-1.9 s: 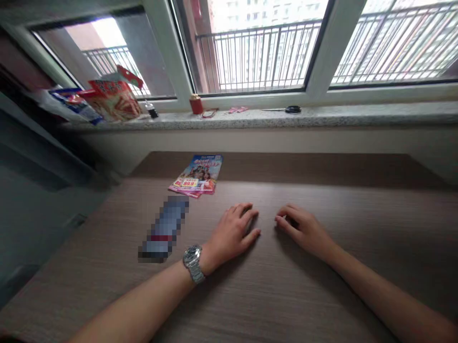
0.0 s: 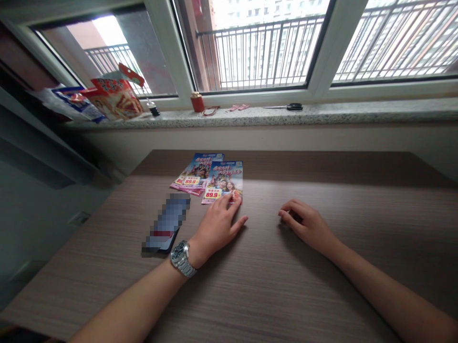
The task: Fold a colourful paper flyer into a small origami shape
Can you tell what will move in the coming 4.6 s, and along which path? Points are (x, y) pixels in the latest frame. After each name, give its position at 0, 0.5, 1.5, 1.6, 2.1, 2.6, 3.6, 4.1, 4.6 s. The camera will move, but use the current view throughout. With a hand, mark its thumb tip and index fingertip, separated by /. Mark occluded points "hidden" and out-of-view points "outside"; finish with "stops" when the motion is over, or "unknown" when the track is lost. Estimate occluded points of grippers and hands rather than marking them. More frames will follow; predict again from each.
colourful paper flyer: (224, 181) (249, 190) (264, 207) (264, 207) (263, 211) (264, 212) (262, 218) (264, 219) (266, 221)
left hand: (246, 218)/(243, 199) (260, 238)/(266, 221) (254, 226)/(263, 213) (252, 223)/(259, 209) (252, 223)/(255, 206) (255, 226)/(256, 210) (258, 229)/(256, 205) (262, 226)/(258, 203) (260, 224)/(256, 200)
right hand: (282, 213)/(282, 219) (284, 210)/(284, 215) (276, 220)/(268, 210) (276, 221)/(268, 212) (276, 221)/(268, 212) (275, 222)/(267, 210) (274, 220)/(266, 206) (268, 222)/(263, 201) (270, 218)/(266, 200)

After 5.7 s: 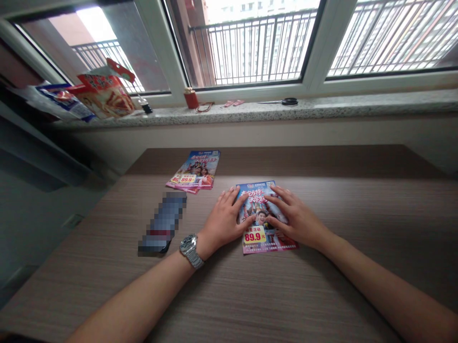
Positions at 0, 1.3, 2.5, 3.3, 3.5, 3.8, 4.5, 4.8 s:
left hand: (256, 219)/(250, 196) (260, 244)/(262, 208) (259, 251)/(263, 230) (257, 240)/(263, 228) (258, 237)/(264, 226) (261, 248)/(265, 229) (255, 229)/(265, 226) (253, 226)/(265, 222)
right hand: (269, 218)/(264, 198) (274, 223)/(266, 204) (284, 242)/(272, 219) (285, 244)/(272, 219) (286, 246)/(272, 223) (286, 239)/(274, 224) (288, 234)/(278, 222) (291, 227)/(283, 224)

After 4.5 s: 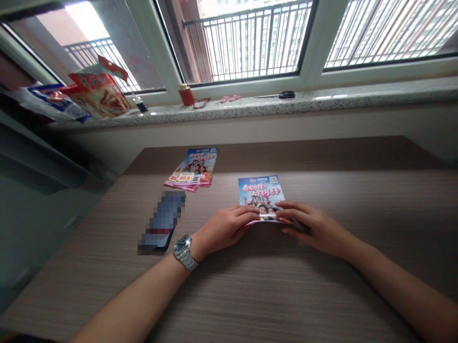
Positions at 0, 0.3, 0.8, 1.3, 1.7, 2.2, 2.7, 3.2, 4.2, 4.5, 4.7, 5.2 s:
colourful paper flyer: (262, 204) (262, 204) (266, 206) (267, 208) (266, 212) (267, 212) (267, 213) stops
left hand: (253, 224)/(263, 221) (251, 222)/(263, 217) (251, 215)/(261, 205) (253, 220)/(260, 209) (256, 223)/(260, 211) (253, 220)/(254, 198) (253, 221)/(254, 199) (254, 225)/(253, 199) stops
right hand: (286, 228)/(276, 217) (289, 222)/(281, 218) (285, 215)/(281, 212) (286, 212)/(279, 205) (285, 214)/(279, 201) (284, 214)/(277, 200) (285, 217)/(278, 201) (287, 222)/(278, 203) stops

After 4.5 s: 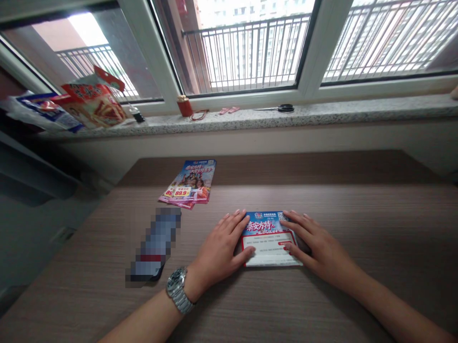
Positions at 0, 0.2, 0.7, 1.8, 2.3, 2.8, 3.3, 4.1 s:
right hand: (290, 244)/(281, 225) (290, 244)/(281, 224) (291, 244)/(281, 224) (290, 244)/(280, 223) (290, 241)/(280, 225) (286, 231)/(280, 217) (286, 225)/(282, 213) (284, 223)/(287, 215)

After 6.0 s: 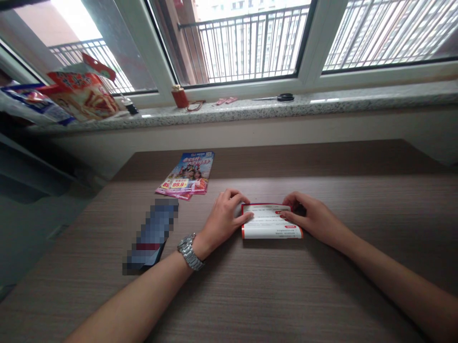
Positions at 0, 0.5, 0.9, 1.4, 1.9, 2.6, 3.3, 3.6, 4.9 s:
right hand: (282, 213)/(285, 210) (286, 210)/(290, 206) stops

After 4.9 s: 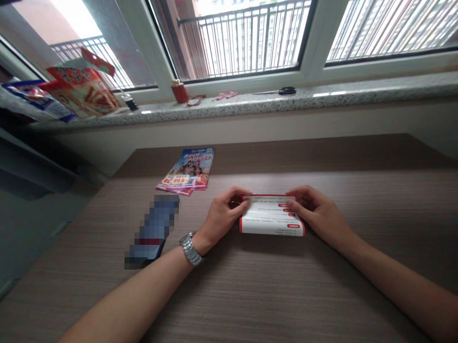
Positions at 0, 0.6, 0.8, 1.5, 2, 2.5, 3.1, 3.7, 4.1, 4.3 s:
left hand: (250, 202)/(251, 198) (249, 202)/(250, 198) (248, 202)/(250, 198) (248, 202)/(249, 199) (247, 203)/(250, 200) (246, 203)/(249, 200) (247, 204)/(252, 201) (258, 215)/(268, 209) stops
right hand: (288, 202)/(288, 198) (289, 203)/(284, 192) (285, 225)/(274, 207) (276, 243)/(263, 225) (275, 243)/(262, 226) (275, 244)/(262, 226) (275, 243)/(260, 227) (275, 243)/(259, 229) (286, 200)/(280, 199) (280, 198)/(280, 199)

